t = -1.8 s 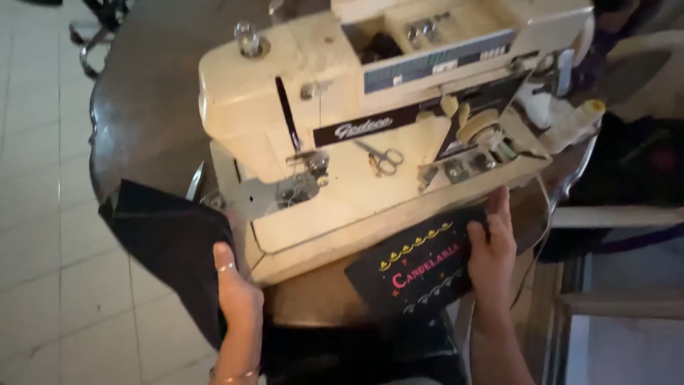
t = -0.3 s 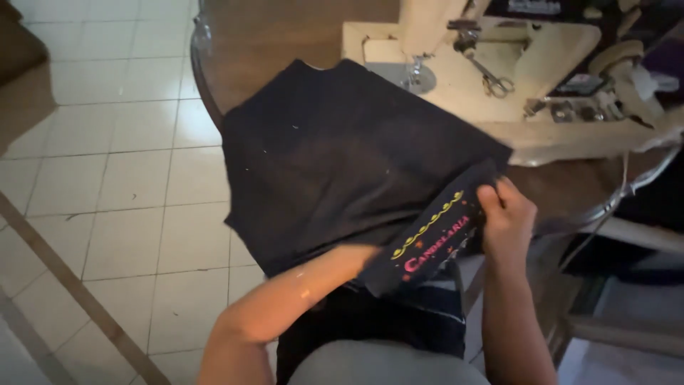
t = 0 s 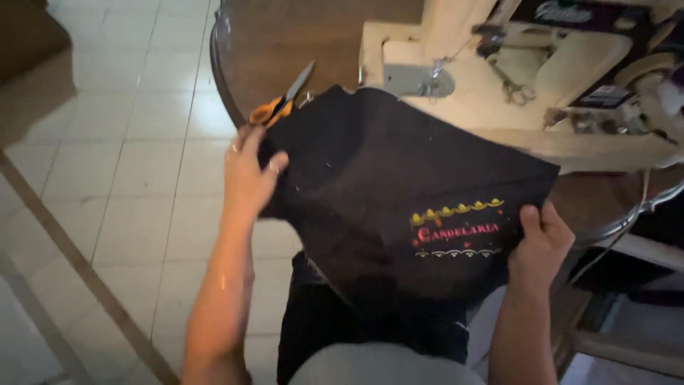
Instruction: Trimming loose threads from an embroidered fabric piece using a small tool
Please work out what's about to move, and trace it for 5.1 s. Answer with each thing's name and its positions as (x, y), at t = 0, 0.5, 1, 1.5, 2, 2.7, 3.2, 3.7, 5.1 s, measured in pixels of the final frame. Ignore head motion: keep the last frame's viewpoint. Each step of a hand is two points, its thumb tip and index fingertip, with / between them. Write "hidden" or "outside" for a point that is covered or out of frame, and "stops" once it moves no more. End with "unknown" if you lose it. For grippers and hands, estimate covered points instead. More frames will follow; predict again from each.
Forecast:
large dark denim garment panel: (385, 198) (371, 186) (381, 195) (375, 179) (382, 153) (421, 150) (432, 160) (408, 159) (408, 159)
dark fabric patch embroidered Candelaria: (457, 244) (448, 274) (514, 345) (442, 208) (447, 178) (481, 165) (480, 171) (485, 212) (399, 196)
left hand: (282, 157)/(260, 126) (263, 136)/(252, 133) (437, 104)/(417, 97) (409, 90)/(393, 90) (407, 57)/(401, 53) outside outside (399, 192)/(398, 178) (368, 202)/(380, 197)
right hand: (526, 207)/(522, 197) (516, 265)/(535, 281) (573, 345)/(577, 346) (458, 148)/(470, 152) (463, 104)/(465, 112) (486, 97)/(493, 95) (484, 98)/(492, 98) (532, 140)/(541, 146) (478, 215)/(481, 220)

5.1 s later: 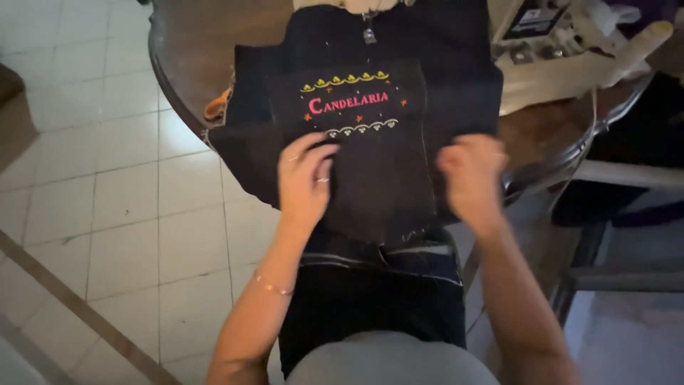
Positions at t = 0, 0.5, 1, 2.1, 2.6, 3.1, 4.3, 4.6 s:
large dark denim garment panel: (358, 118) (357, 114) (352, 116) (368, 128) (363, 131) stops
dark fabric patch embroidered Candelaria: (355, 144) (353, 138) (349, 140) (372, 140) (362, 146) (362, 144) (354, 141) (352, 144)
left hand: (325, 156)/(335, 148) (316, 206)/(307, 198) (303, 210)/(299, 203) (281, 246)/(304, 233) (316, 239)/(324, 224) (336, 235)/(341, 231) (368, 178)/(364, 175) (379, 201)/(375, 198)
right hand: (441, 156)/(445, 161) (398, 156)/(408, 142) (508, 164)/(511, 164) (465, 224)/(469, 218) (432, 230)/(436, 225) (401, 153)/(404, 154) (472, 194)/(472, 193) (422, 192)/(421, 185)

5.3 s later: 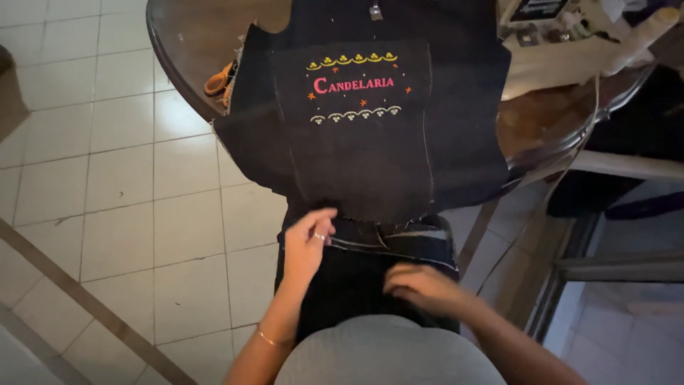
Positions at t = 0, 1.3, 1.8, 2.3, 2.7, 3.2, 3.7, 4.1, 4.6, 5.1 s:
left hand: (326, 219)/(336, 213) (386, 270)/(386, 267) (325, 207)/(317, 203) (303, 233)/(302, 240) (302, 235)/(300, 243) (304, 236)/(300, 244) (303, 236)/(300, 242) (304, 237)/(291, 243) (307, 230)/(304, 236) (197, 212)/(238, 189)
right hand: (397, 296)/(385, 296) (432, 263)/(435, 240) (420, 224)/(428, 206) (432, 230)/(431, 231) (427, 232)/(428, 231) (427, 229)/(433, 236) (428, 231)/(434, 238) (430, 227)/(445, 231) (435, 221)/(439, 228) (435, 223)/(439, 224)

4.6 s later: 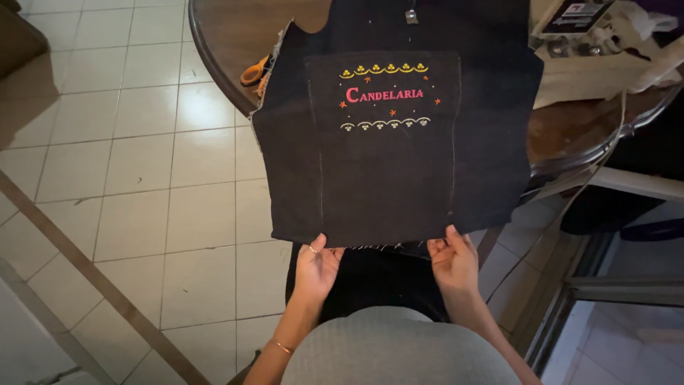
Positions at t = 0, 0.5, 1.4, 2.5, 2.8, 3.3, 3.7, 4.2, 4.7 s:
large dark denim garment panel: (393, 120) (391, 117) (390, 111) (389, 106) (389, 106) (389, 106) (389, 106) (389, 105) (390, 112)
left hand: (326, 227)/(323, 233) (221, 203)/(260, 182) (260, 164)/(254, 158) (312, 124)/(311, 136) (312, 124)/(312, 135) (311, 122)/(312, 132) (311, 124)/(313, 133) (277, 129)/(281, 128) (376, 108)/(391, 99)
right hand: (450, 227)/(455, 234) (450, 228)/(454, 230) (431, 235)/(426, 238) (445, 112)/(448, 118) (445, 112)/(448, 117) (446, 110)/(447, 116) (452, 104)/(450, 114) (517, 121)/(515, 116) (446, 142)/(452, 136)

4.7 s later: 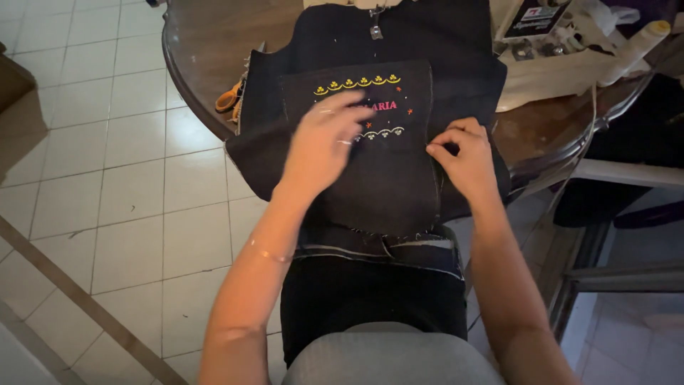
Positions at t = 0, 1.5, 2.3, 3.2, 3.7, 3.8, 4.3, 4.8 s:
left hand: (355, 122)/(369, 113) (363, 115)/(377, 85) (464, 320)/(476, 320) (282, 131)/(286, 121) (296, 138)/(302, 144) stops
right hand: (430, 148)/(434, 143) (443, 252)/(442, 233) (454, 238)/(452, 232) (441, 125)/(444, 112) (429, 129)/(432, 127) (430, 128)/(432, 127) (433, 125)/(431, 129) (435, 126)/(432, 130)

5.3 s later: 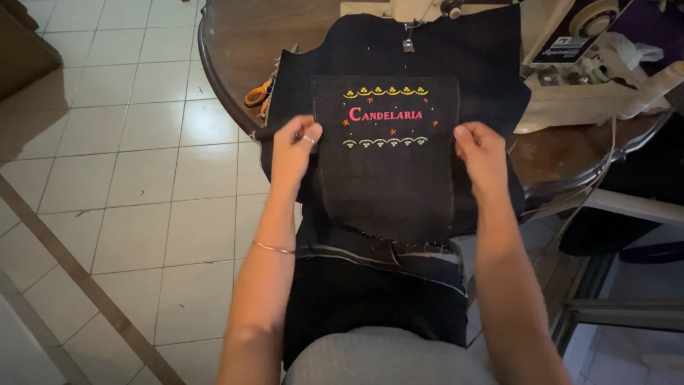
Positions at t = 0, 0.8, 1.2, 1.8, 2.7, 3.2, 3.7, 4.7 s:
large dark denim garment panel: (395, 130) (395, 130) (395, 130) (395, 130) (397, 126) (393, 118) (388, 122) (375, 101)
dark fabric patch embroidered Candelaria: (386, 156) (389, 153) (388, 153) (388, 153) (390, 156) (390, 149) (387, 145) (361, 121)
left hand: (318, 125)/(320, 127) (321, 106)/(320, 119) (321, 100)/(317, 111) (383, 130)/(388, 97) (296, 79)/(292, 62) (432, 106)/(437, 81) (430, 105)/(432, 80) (384, 66)/(395, 51)
right hand: (459, 128)/(453, 133) (456, 99)/(460, 104) (458, 99)/(463, 104) (389, 130)/(394, 94) (516, 91)/(512, 75) (464, 63)/(457, 57) outside (417, 72)/(419, 57)

